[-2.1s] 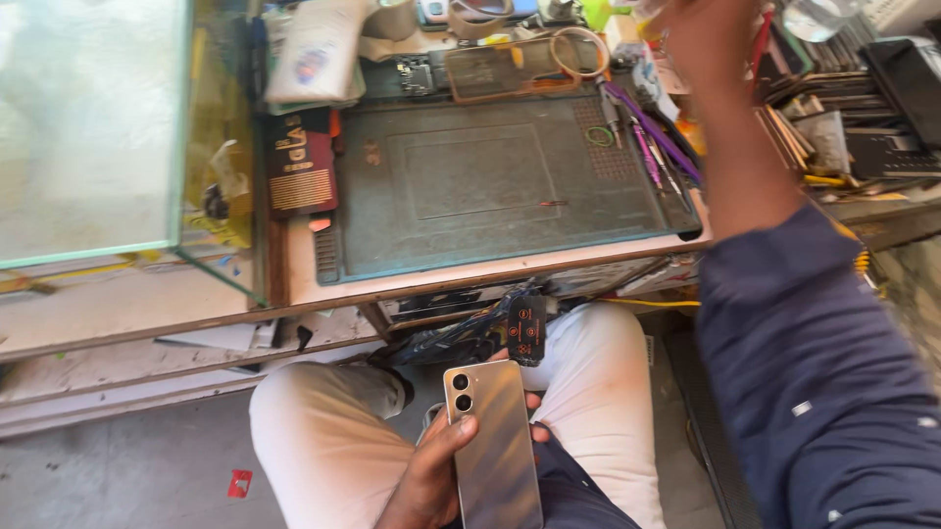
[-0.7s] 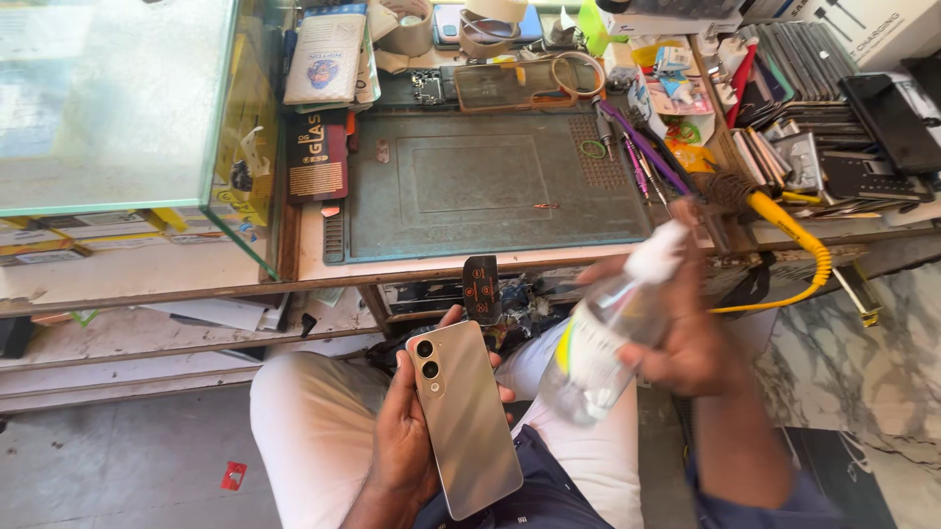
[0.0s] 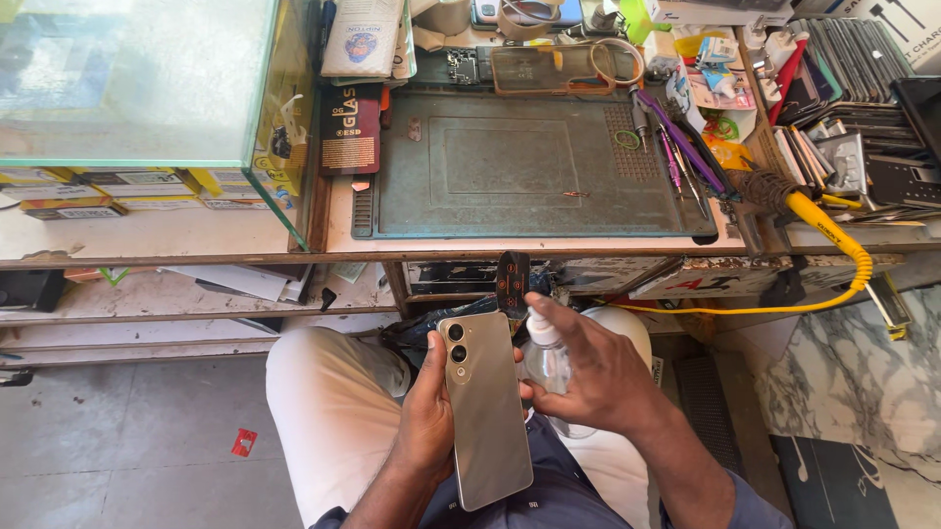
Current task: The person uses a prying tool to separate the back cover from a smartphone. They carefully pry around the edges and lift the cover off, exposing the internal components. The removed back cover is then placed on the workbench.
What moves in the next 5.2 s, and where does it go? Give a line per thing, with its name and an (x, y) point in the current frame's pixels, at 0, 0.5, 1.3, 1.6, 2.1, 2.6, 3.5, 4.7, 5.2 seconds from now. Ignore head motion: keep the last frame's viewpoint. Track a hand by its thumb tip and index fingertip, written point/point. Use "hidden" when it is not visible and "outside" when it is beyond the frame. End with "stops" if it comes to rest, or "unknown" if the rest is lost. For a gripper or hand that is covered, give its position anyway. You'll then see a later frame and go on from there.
smartphone: (487, 410) (487, 413) (496, 417) (495, 416) (494, 422) (495, 409) (500, 392) (509, 431) (515, 421)
phone back cover: (487, 410) (487, 413) (496, 417) (495, 416) (494, 422) (495, 409) (500, 392) (509, 431) (515, 421)
clear spray bottle: (553, 375) (550, 383) (552, 390) (554, 387) (724, 134) (871, 21) hidden hidden hidden
black prying card with red print: (513, 284) (518, 286) (523, 291) (522, 294) (522, 297) (527, 291) (534, 281) (571, 331) (575, 319)
left hand: (426, 337)/(501, 335) (434, 338)/(515, 354) (444, 339)/(513, 345) (442, 336)/(522, 348) (438, 343)/(511, 337) (440, 337)/(511, 332) (446, 317)/(511, 305) (466, 346)/(531, 341) (475, 341)/(535, 336)
right hand: (526, 391)/(537, 295) (512, 395)/(525, 305) (523, 397)/(535, 309) (522, 402)/(545, 300) (679, 147)/(853, 39) (849, 22)/outside unknown

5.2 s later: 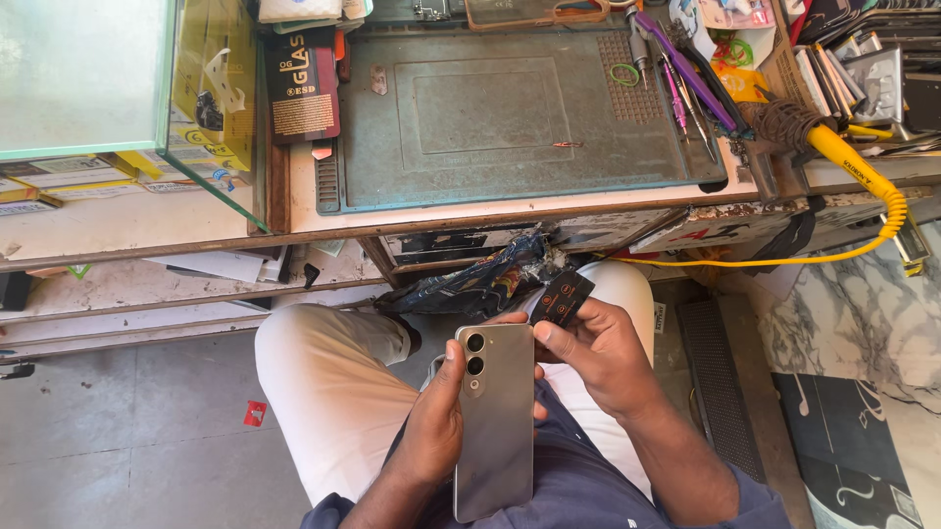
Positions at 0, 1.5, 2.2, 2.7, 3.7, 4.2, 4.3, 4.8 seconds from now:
smartphone: (494, 420) (502, 425) (480, 409) (476, 411) (486, 424) stops
phone back cover: (494, 420) (502, 425) (480, 409) (476, 411) (486, 424) stops
black prying card with red print: (560, 301) (576, 330) (528, 296) (525, 303) (560, 369) (570, 389) (568, 382) (563, 365)
left hand: (445, 337)/(516, 322) (450, 341)/(527, 332) (419, 332)/(497, 311) (419, 330)/(488, 316) (450, 353)/(508, 335) (462, 359)/(516, 337) (456, 358)/(510, 331) (441, 366)/(495, 328)
right hand: (542, 331)/(530, 318) (556, 349)/(536, 368) (520, 327)/(528, 359) (513, 329)/(523, 368) (533, 382)/(536, 398) (543, 399)/(541, 394) (543, 395)/(539, 394) (539, 394)/(522, 374)

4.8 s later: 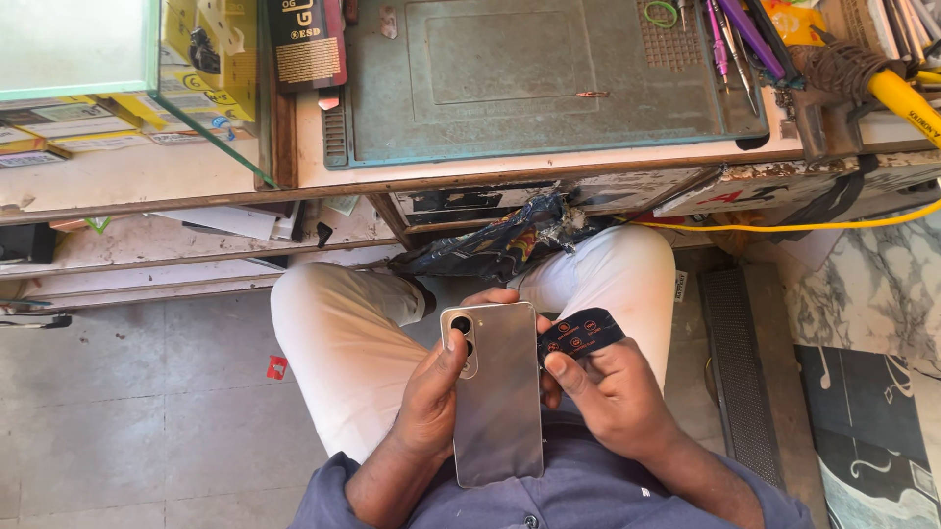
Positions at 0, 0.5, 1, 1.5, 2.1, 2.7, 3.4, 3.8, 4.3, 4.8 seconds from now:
smartphone: (494, 392) (491, 400) (485, 397) (473, 398) (471, 354) (477, 322) (485, 312) (471, 309) (490, 303) (490, 289)
phone back cover: (494, 392) (491, 400) (485, 397) (473, 398) (471, 354) (477, 322) (485, 312) (471, 309) (490, 303) (490, 289)
black prying card with red print: (579, 335) (569, 361) (565, 423) (565, 450) (581, 407) (590, 399) (580, 402) (568, 388) stops
left hand: (448, 331)/(508, 293) (452, 340)/(503, 308) (434, 339)/(486, 303) (413, 349)/(459, 303) (428, 316)/(449, 258) (424, 287)/(444, 224) (434, 279)/(451, 214) (424, 275)/(437, 210) (444, 264)/(455, 201) (442, 255)/(445, 187)
right hand: (552, 364)/(535, 343) (539, 377)/(535, 361) (540, 438)/(546, 433) (543, 466)/(548, 457) (548, 416)/(549, 437) (552, 403)/(537, 414) (531, 404)/(525, 433) (540, 393)/(532, 418) (530, 403)/(520, 419) (532, 395)/(514, 413)

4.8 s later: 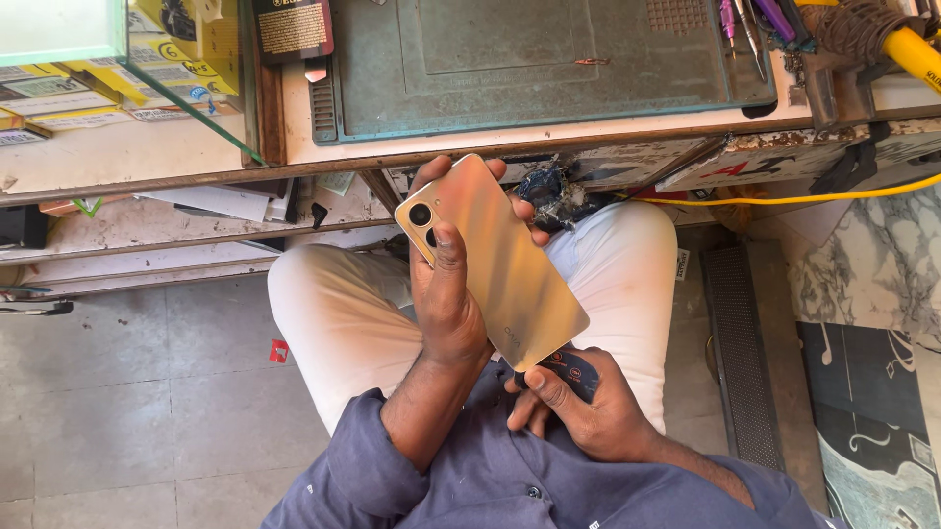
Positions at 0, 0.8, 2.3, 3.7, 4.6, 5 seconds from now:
smartphone: (493, 263) (490, 267) (529, 386) (528, 374) (514, 344) (540, 357)
phone back cover: (493, 263) (490, 267) (529, 386) (530, 377) (517, 385) (582, 421)
black prying card with red print: (569, 372) (599, 339) (609, 296) (603, 350) (594, 335) (594, 353)
left hand: (442, 227)/(444, 157) (438, 283)/(420, 190) (553, 335)/(556, 304) (505, 282)/(544, 294) (480, 344)/(521, 275) (565, 496)/(567, 322)
right hand: (535, 373)/(517, 390) (568, 330)/(556, 333) (596, 320)/(587, 333) (574, 371)/(572, 394) (579, 366)/(584, 323) (613, 397)/(612, 372)

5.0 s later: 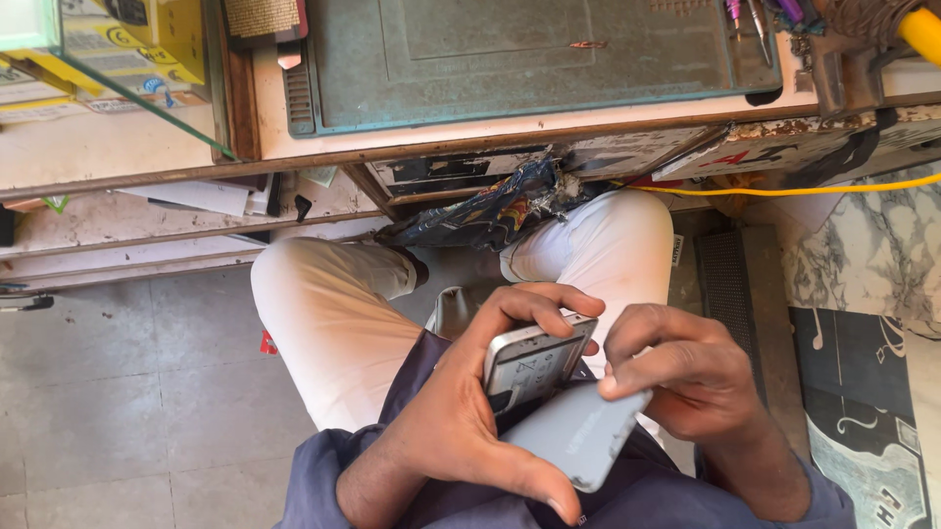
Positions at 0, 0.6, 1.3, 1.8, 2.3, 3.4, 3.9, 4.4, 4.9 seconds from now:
smartphone: (532, 373) (527, 380) (526, 370) (511, 356) (509, 369) (534, 384) (525, 378) (518, 365) (505, 357)
phone back cover: (576, 432) (590, 457) (576, 457) (516, 404) (525, 408) (580, 498) (570, 517) (566, 517) (601, 524)
black prying card with red print: (588, 360) (589, 398) (587, 401) (605, 366) hidden hidden hidden hidden hidden
left hand: (559, 525)/(560, 334) (560, 465)/(567, 337) (546, 396)/(558, 323) (538, 363)/(537, 289) (525, 336)/(536, 288) (565, 362)/(566, 305) (558, 352)/(555, 295) (546, 328)/(540, 273) (519, 309)/(517, 257)
right hand: (607, 405)/(607, 381) (613, 430)/(614, 424) (612, 441)/(611, 429) (578, 390)/(574, 348) (593, 386)/(594, 368) (661, 528)/(652, 502) outside outside outside

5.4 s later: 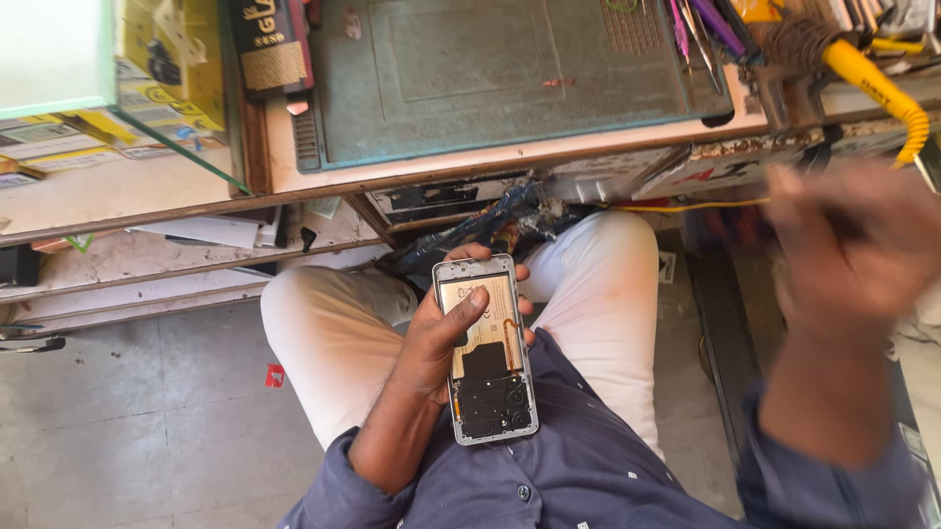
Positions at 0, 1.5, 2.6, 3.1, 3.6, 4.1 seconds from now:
phone back cover: (647, 182) outside outside outside outside outside
left hand: (481, 293)/(486, 250) (469, 281)/(476, 247) stops
right hand: (773, 201)/(793, 205) outside (498, 32)/outside (470, 20)/outside outside outside

